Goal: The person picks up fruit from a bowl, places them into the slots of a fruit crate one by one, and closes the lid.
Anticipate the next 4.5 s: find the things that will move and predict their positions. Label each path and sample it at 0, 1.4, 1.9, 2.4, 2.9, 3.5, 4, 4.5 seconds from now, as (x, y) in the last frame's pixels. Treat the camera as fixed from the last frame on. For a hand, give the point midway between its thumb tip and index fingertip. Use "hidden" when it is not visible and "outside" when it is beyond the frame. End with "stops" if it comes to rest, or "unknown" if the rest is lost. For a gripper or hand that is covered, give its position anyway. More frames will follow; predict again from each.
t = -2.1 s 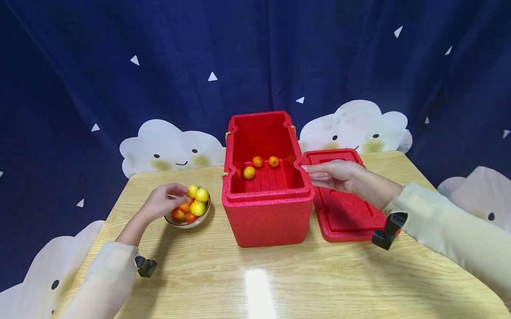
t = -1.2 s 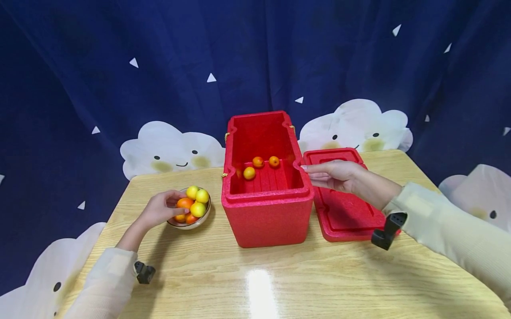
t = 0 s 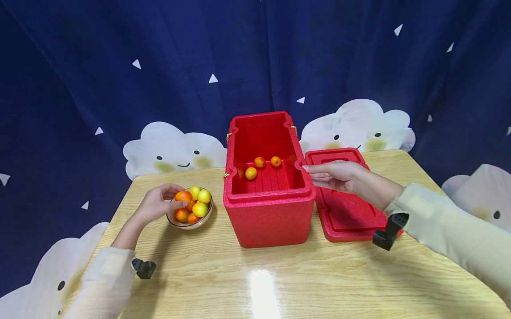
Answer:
orange-red fruit: (183, 198) (196, 185) (200, 174) (203, 164) (209, 158) (214, 148) (226, 132) (245, 119)
left hand: (188, 197) (201, 185) (205, 174) (208, 163) (214, 158) (218, 148) (230, 132) (249, 119)

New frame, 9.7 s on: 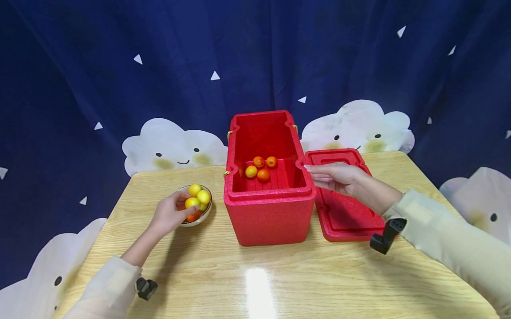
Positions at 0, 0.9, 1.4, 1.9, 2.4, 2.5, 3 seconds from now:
yellow fruit: (192, 204) (191, 188) (199, 168) (211, 151) (224, 137) (229, 134) (248, 110)
left hand: (196, 202) (195, 186) (203, 167) (215, 150) (228, 136) (232, 132) (250, 108)

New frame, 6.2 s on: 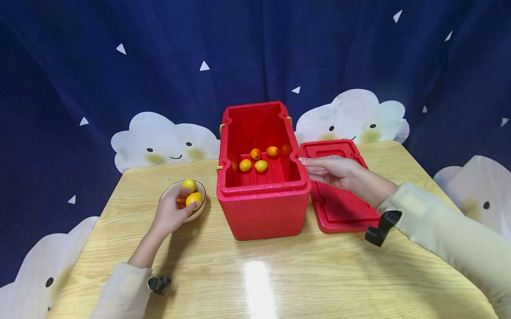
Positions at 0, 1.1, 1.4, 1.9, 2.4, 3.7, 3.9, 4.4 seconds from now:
golden yellow fruit: (194, 200) (194, 200) (194, 200) (193, 199) (187, 184) (210, 136) (219, 129) (245, 109)
left hand: (197, 198) (197, 200) (198, 202) (197, 198) (191, 183) (214, 137) (222, 129) (247, 110)

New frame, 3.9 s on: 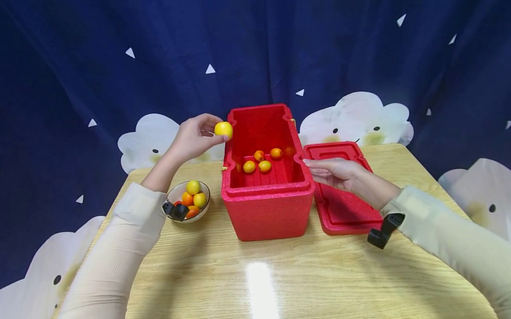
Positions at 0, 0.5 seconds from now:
golden yellow fruit: (224, 130) (250, 111)
left hand: (227, 131) (252, 112)

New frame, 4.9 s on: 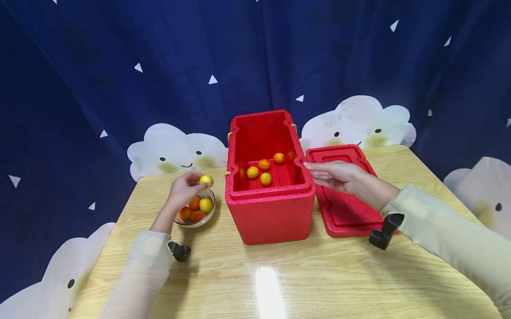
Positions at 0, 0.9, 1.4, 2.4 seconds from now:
small yellow fruit: (206, 182) (209, 163) (215, 147) (255, 105)
left hand: (209, 180) (212, 161) (217, 145) (256, 104)

